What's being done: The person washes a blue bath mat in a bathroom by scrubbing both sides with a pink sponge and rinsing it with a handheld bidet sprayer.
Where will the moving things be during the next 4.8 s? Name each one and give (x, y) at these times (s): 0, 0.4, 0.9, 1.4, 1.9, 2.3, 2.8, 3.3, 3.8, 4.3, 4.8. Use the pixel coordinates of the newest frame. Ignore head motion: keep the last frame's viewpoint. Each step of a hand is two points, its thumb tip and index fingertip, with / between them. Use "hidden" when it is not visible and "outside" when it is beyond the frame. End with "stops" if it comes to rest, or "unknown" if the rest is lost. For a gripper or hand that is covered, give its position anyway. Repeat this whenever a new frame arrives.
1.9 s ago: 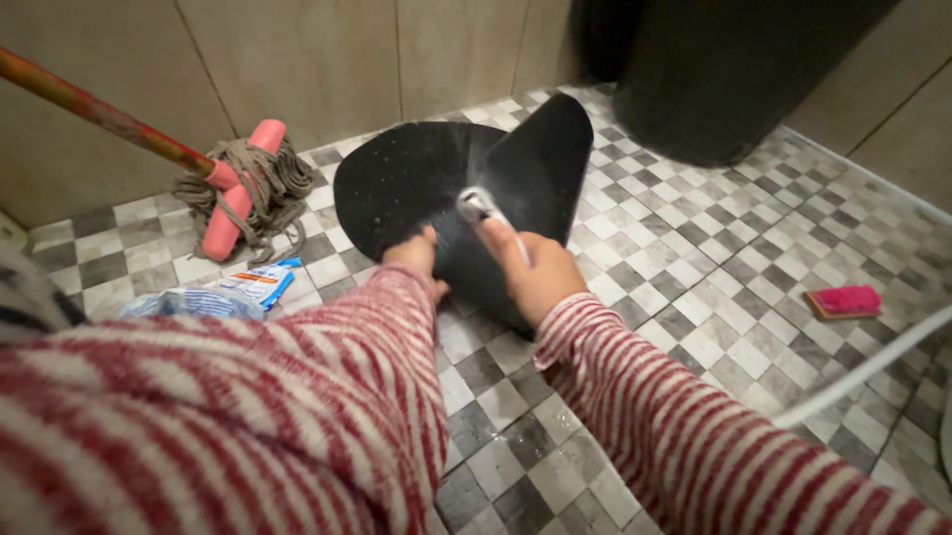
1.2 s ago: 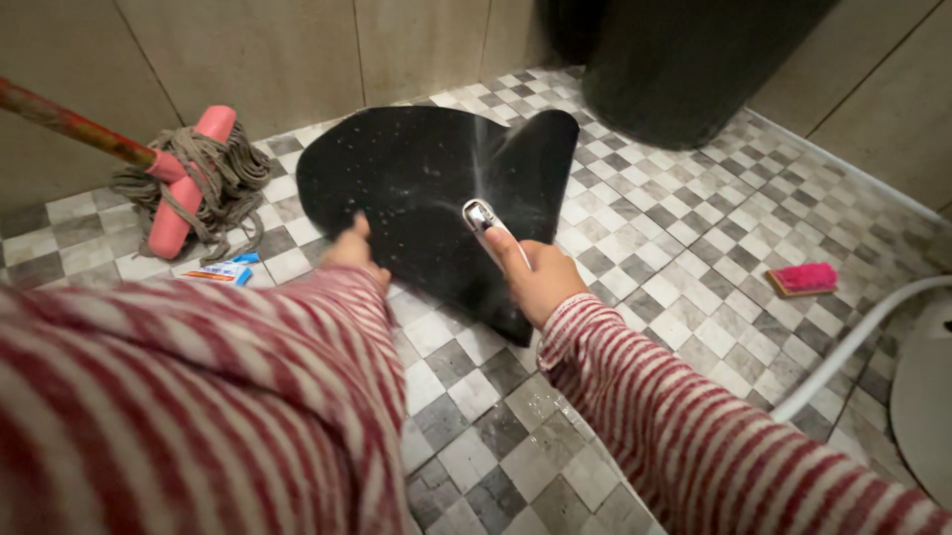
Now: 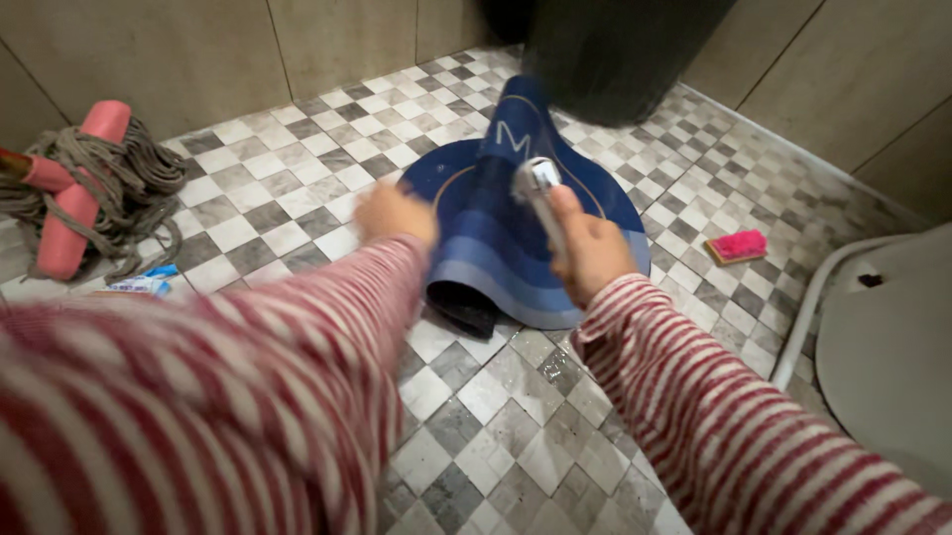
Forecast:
blue oval HOME bath mat: (513, 215) (526, 207) (527, 212) (462, 224) (451, 241) (428, 242) (433, 241) (427, 239) (429, 239) (460, 231) (485, 230)
white handheld bidet sprayer: (546, 201) (537, 243) (565, 254) (382, 186) (208, 190) (356, 170) (357, 242) (373, 351) (562, 255) (636, 259) (647, 240)
left hand: (420, 198)/(402, 186) (393, 226)/(387, 232) (446, 246)/(424, 242) (304, 183)/(294, 184) (236, 240)/(215, 237) (258, 268)/(252, 279) (270, 294)/(241, 308) (271, 282)/(242, 297) (274, 285)/(253, 301) (414, 253)/(314, 190) (475, 285)/(435, 232)
right hand: (564, 189)/(554, 250) (518, 229)/(526, 290) (517, 240)/(525, 305) (414, 178)/(427, 242) (290, 171)/(340, 239) (420, 147)/(433, 207) (367, 251)/(400, 278) (390, 346)/(413, 368) (550, 248)/(567, 279) (610, 285)/(640, 285) (673, 273)/(708, 243)

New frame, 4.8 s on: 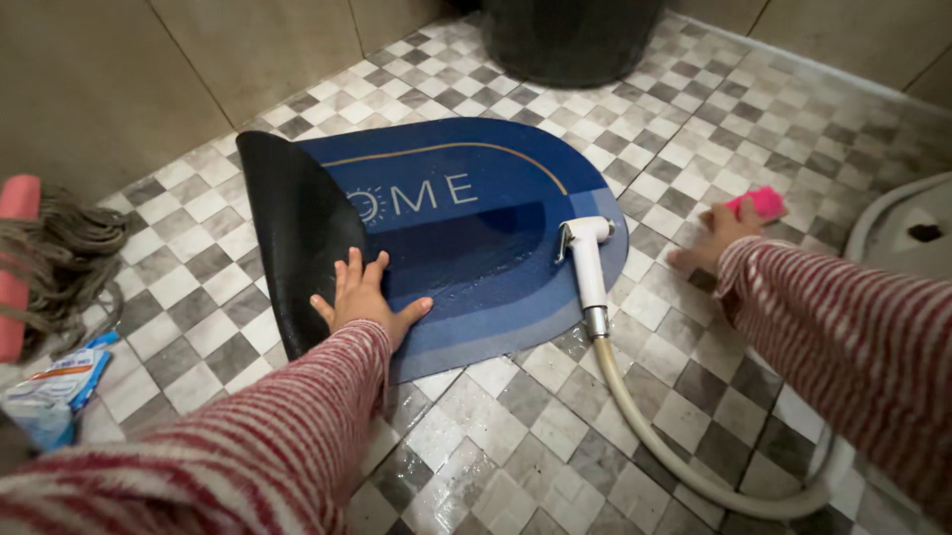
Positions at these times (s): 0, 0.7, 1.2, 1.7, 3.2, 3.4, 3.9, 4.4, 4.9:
blue oval HOME bath mat: (434, 245) (423, 251) (396, 262) (397, 275) (362, 291) (370, 288) (384, 290) (403, 290) (398, 284)
pink scrub brush: (756, 207) (615, 219) (613, 244) (458, 224) (623, 272) (443, 286) (462, 260) (130, 403) (293, 302)
left hand: (429, 309)/(381, 255) (387, 307)/(336, 244) (233, 321)/(192, 303) (183, 350)/(190, 373) (182, 381)/(159, 387) (221, 390)/(209, 395) (257, 418)/(276, 424) (86, 397)/(166, 397) (170, 398)/(153, 412)
right hand: (667, 257)/(709, 214) (588, 252)/(608, 242) (604, 282)/(599, 257) (437, 283)/(431, 225) (599, 277)/(617, 268) (449, 312)/(434, 287) (448, 269)/(474, 256) (168, 419)/(169, 343) (300, 330)/(312, 269)

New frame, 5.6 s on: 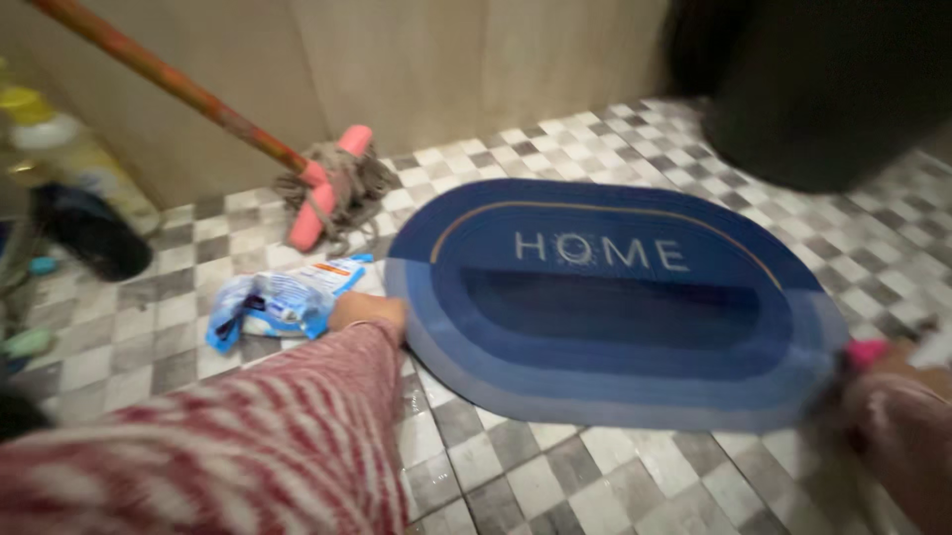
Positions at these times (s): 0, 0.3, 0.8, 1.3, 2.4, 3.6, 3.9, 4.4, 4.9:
blue oval HOME bath mat: (613, 302) (618, 309) (609, 299) (615, 313) (625, 326) (615, 330) (602, 332) (593, 338) (577, 332)
pink scrub brush: (866, 354) (534, 324) (702, 342) (667, 284) (788, 303) (692, 306) (815, 319) (448, 271) (664, 256)
left hand: (395, 305)/(377, 317) (424, 317)/(428, 339) (413, 317)/(399, 338) (420, 351)/(433, 370) (454, 302)/(410, 289) (439, 337)/(425, 249) (430, 338)/(405, 253) (381, 307)/(367, 320) (366, 318)/(338, 312)
right hand: (816, 358)/(840, 349) (532, 343)/(543, 314) (700, 358)/(723, 321) (654, 309)/(686, 271) (759, 313)/(782, 311) (696, 326)/(719, 284) (811, 304)/(858, 302) (449, 296)/(457, 243) (627, 277)/(645, 273)

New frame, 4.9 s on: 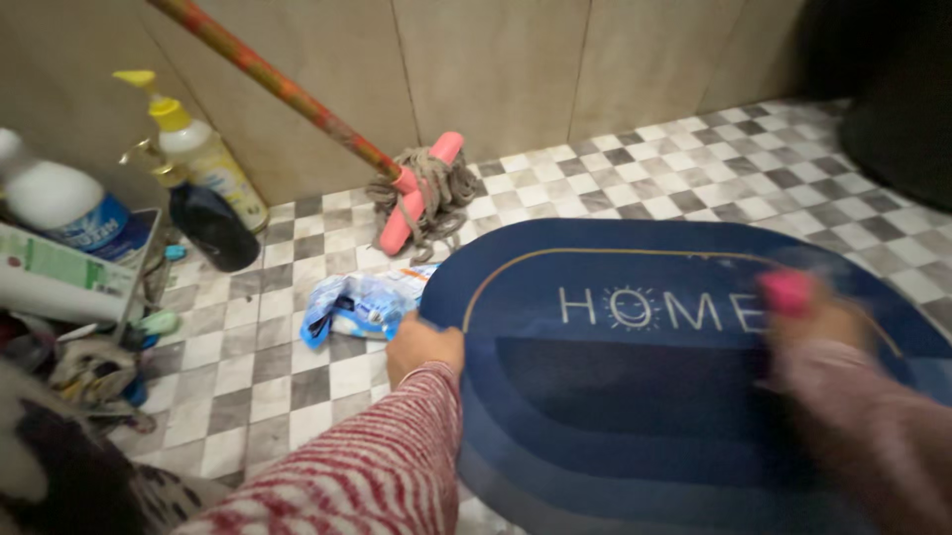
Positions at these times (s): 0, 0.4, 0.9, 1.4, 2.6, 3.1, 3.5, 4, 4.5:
blue oval HOME bath mat: (677, 372) (696, 381) (684, 383) (699, 387) (719, 416) (680, 410) (684, 404) (648, 302) (618, 329)
pink scrub brush: (787, 291) (835, 303) (480, 311) (803, 276) (654, 284) (682, 258) (863, 306) (692, 122) (686, 140)
left hand: (449, 330)/(422, 320) (452, 323)/(428, 324) (472, 386)/(469, 396) (472, 330)/(450, 330) (537, 294)/(515, 275) (524, 305)/(516, 285) (512, 294)/(512, 286) (627, 134)/(617, 114) (629, 171)/(625, 133)
right hand: (736, 311)/(760, 307) (785, 322)/(806, 304) (485, 342)/(480, 292) (781, 336)/(802, 296) (657, 303)/(667, 284) (681, 286)/(700, 244) (820, 338)/(839, 294) (659, 174)/(691, 99) (655, 187)/(713, 145)

